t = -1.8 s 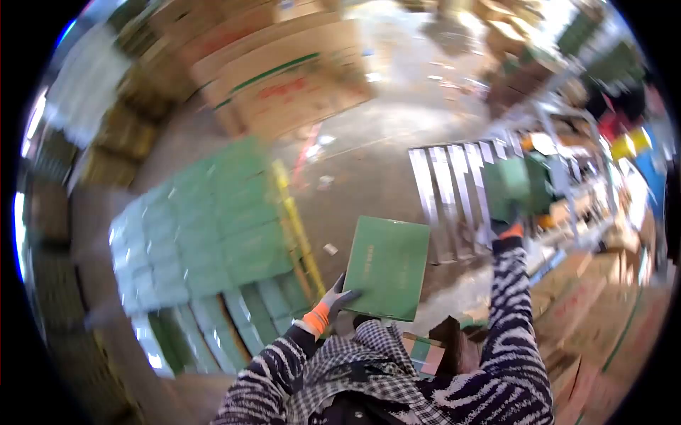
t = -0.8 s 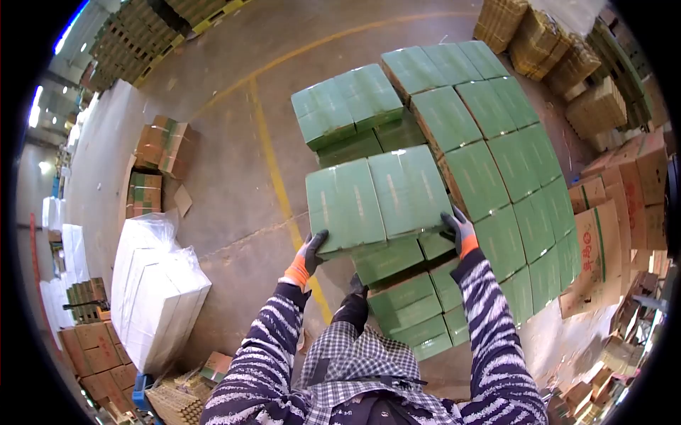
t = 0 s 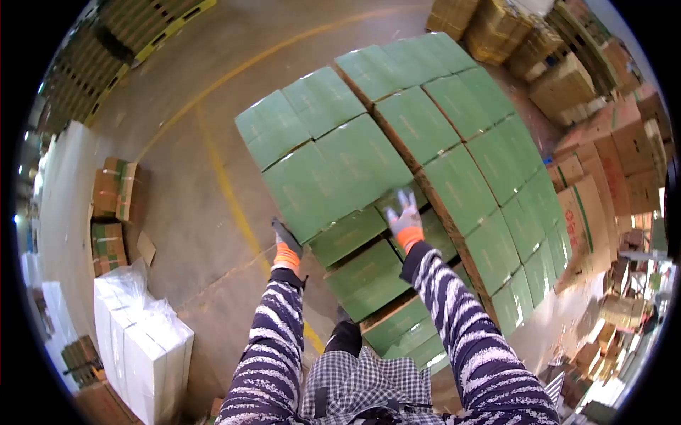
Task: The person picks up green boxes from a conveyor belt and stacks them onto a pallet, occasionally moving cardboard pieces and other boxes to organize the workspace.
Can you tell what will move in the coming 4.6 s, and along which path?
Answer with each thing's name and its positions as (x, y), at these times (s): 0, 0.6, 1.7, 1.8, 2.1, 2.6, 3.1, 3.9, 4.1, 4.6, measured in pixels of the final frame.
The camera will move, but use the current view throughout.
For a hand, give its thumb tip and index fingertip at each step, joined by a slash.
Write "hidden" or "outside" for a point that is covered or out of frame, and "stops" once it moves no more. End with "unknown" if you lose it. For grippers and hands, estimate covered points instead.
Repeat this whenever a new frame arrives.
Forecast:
green box: hidden (555, 417) (519, 369) (502, 368) (404, 351) (348, 264) (347, 257) stops
green box: hidden outside (547, 396) (538, 380) (473, 334) (404, 232) (403, 227) stops
left hand: (275, 218)/(293, 213) (432, 356)/(427, 345) (499, 381)/(490, 370) (477, 380)/(469, 371) (377, 369)/(372, 356) (337, 288)/(327, 278) (333, 281)/(323, 273) (410, 368)/(406, 356) (457, 386)/(454, 375) (497, 407)/(494, 394)
right hand: (389, 211)/(400, 191) (545, 400)/(560, 405) (535, 409)/(539, 401) (529, 392)/(535, 380) (487, 332)/(486, 313) (426, 231)/(438, 211) (416, 232)/(427, 211) (528, 401)/(540, 401) (535, 418)/(546, 423) outside

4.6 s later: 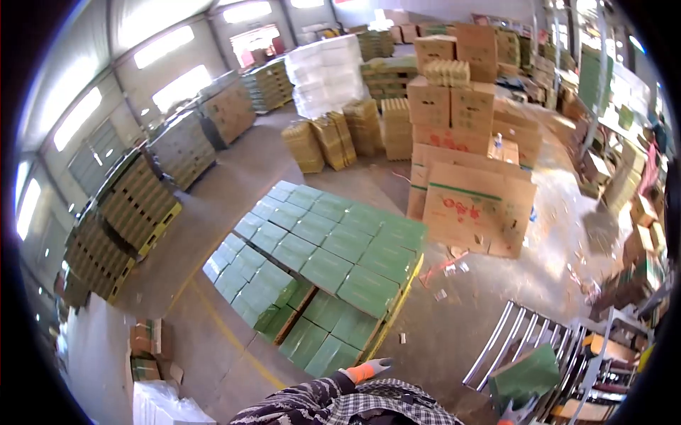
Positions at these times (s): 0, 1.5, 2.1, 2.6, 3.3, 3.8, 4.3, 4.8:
green box: (526, 377) (313, 367) (295, 393) (313, 369) (292, 361) (264, 345) (280, 331) (280, 330)
green box: hidden hidden (573, 374) (558, 367) (371, 337) (311, 324) (312, 307) (303, 304)
left hand: (392, 368)/(393, 361) (320, 376)/(324, 370) (293, 395)/(304, 392) (305, 378)/(301, 376) (295, 391)/(292, 379) (264, 363)/(269, 361) (283, 349)/(279, 349) (280, 362)/(274, 361)
right hand: (505, 403)/(526, 392) (487, 355)/(501, 341) (543, 365)/(546, 363) (550, 375)/(547, 373) (396, 338)/(399, 328) (322, 314)/(328, 311) (322, 297)/(323, 289) (334, 337)/(338, 323)

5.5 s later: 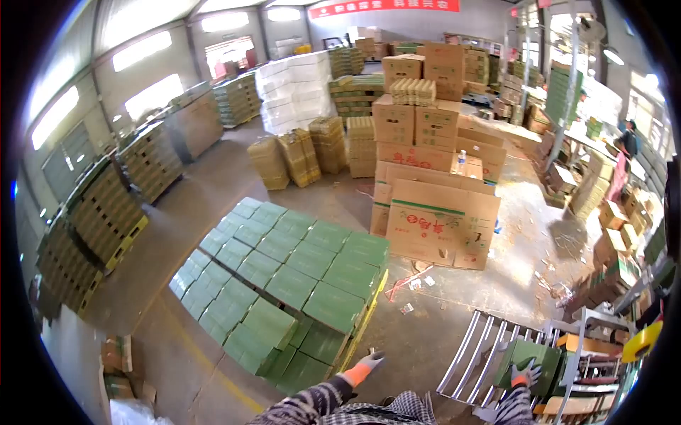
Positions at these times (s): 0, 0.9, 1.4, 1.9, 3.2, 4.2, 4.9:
green box: (529, 368) (408, 386) (335, 380) (275, 382) (286, 376) stops
green box: hidden (526, 357) (414, 361) (300, 353) (309, 346) stops
green box: hidden hidden hidden hidden (492, 362) (473, 364) (278, 341)
green box: hidden hidden hidden hidden hidden (537, 368) (375, 340)

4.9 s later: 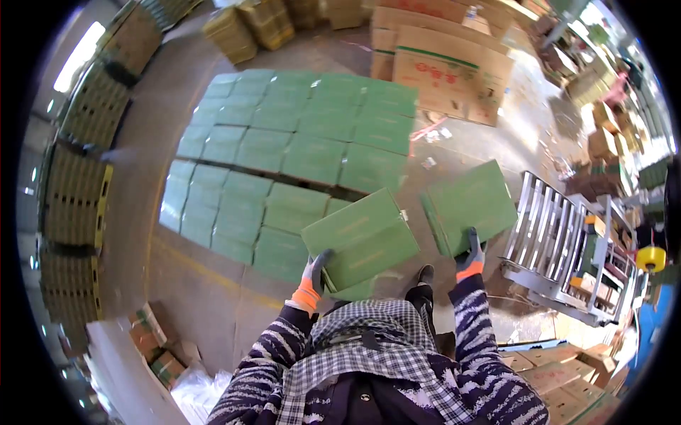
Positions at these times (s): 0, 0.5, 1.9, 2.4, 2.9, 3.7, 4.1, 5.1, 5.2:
green box: (360, 239) (235, 262) (164, 201) stops
green box: (469, 208) (283, 196) (175, 156) stops
green box: hidden hidden hidden (544, 223) (532, 217) (278, 222) (188, 219) (186, 210) (186, 210)
green box: hidden hidden hidden (581, 244) (575, 237) (329, 175) (206, 167) (199, 161) (199, 161)
left hand: (325, 254)/(329, 248) (225, 280)/(233, 276) (189, 247)/(183, 238) (394, 230)/(394, 220) (508, 206)/(496, 200) (257, 248)/(266, 246) (186, 247)/(191, 244) (247, 275)/(249, 277) (252, 283)/(254, 283)
right hand: (473, 233)/(477, 226) (295, 217)/(314, 201) (248, 221)/(256, 215) (526, 272)/(528, 272) (564, 245)/(560, 242) (338, 203)/(357, 198) (215, 181)/(233, 172) (345, 258)/(354, 258) (375, 268)/(381, 267)

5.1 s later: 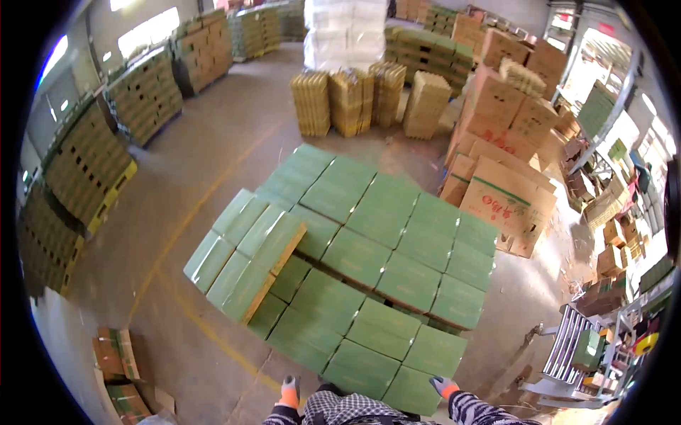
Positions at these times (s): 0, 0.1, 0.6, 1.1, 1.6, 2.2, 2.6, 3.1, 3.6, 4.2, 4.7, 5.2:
green box: (588, 350) (588, 350) (588, 350) (588, 350) (588, 350) (589, 349) (588, 348) (567, 369) (556, 372) (521, 378) (403, 398) (277, 328)
green box: hidden hidden hidden hidden hidden hidden hidden (605, 353) (592, 351) (583, 338) (453, 329) (318, 270)
left hand: (295, 377)/(293, 377) (315, 392)/(312, 390) (405, 420)/(396, 410) (400, 419)/(400, 412) (418, 418)/(408, 411) (465, 423)/(456, 418) (497, 407)/(486, 403) (547, 363)/(531, 352) (552, 364)/(534, 355) (502, 392)/(482, 391) (367, 411)/(361, 402) (255, 346)/(257, 339)
right hand: (431, 380)/(433, 380) (450, 388)/(451, 387) outside outside (545, 394)/(547, 387) (588, 348)/(595, 344) (590, 345)/(597, 339) (557, 368)/(569, 357) (576, 360)/(571, 360) (580, 350)/(573, 348) (462, 344)/(468, 328) (331, 284)/(347, 272)

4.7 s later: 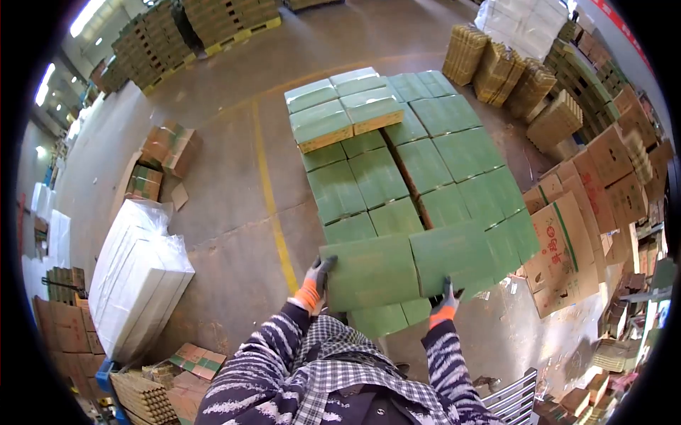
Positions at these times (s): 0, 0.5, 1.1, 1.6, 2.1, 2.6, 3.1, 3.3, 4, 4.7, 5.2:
green box: (369, 272) (327, 159) (333, 158) stops
green box: (453, 258) (390, 142) stops
green box: hidden hidden hidden outside outside (504, 410) (471, 373) (452, 352) (347, 224) (353, 212) (353, 212)
green box: hidden hidden hidden hidden hidden outside (524, 407) (525, 389) (422, 207) (412, 191) (412, 191)
green box: hidden hidden hidden hidden hidden hidden hidden hidden hidden (518, 413) outside
left hand: (333, 259)/(335, 253) (299, 163)/(303, 163) (299, 169)/(306, 175) (349, 268)/(350, 267) (491, 362)/(488, 359) (493, 400)/(492, 378) unknown
right hand: (448, 282)/(462, 279) (392, 156)/(409, 163) (385, 214)/(394, 210) (497, 382)/(512, 383) (503, 415)/(516, 420) outside unknown

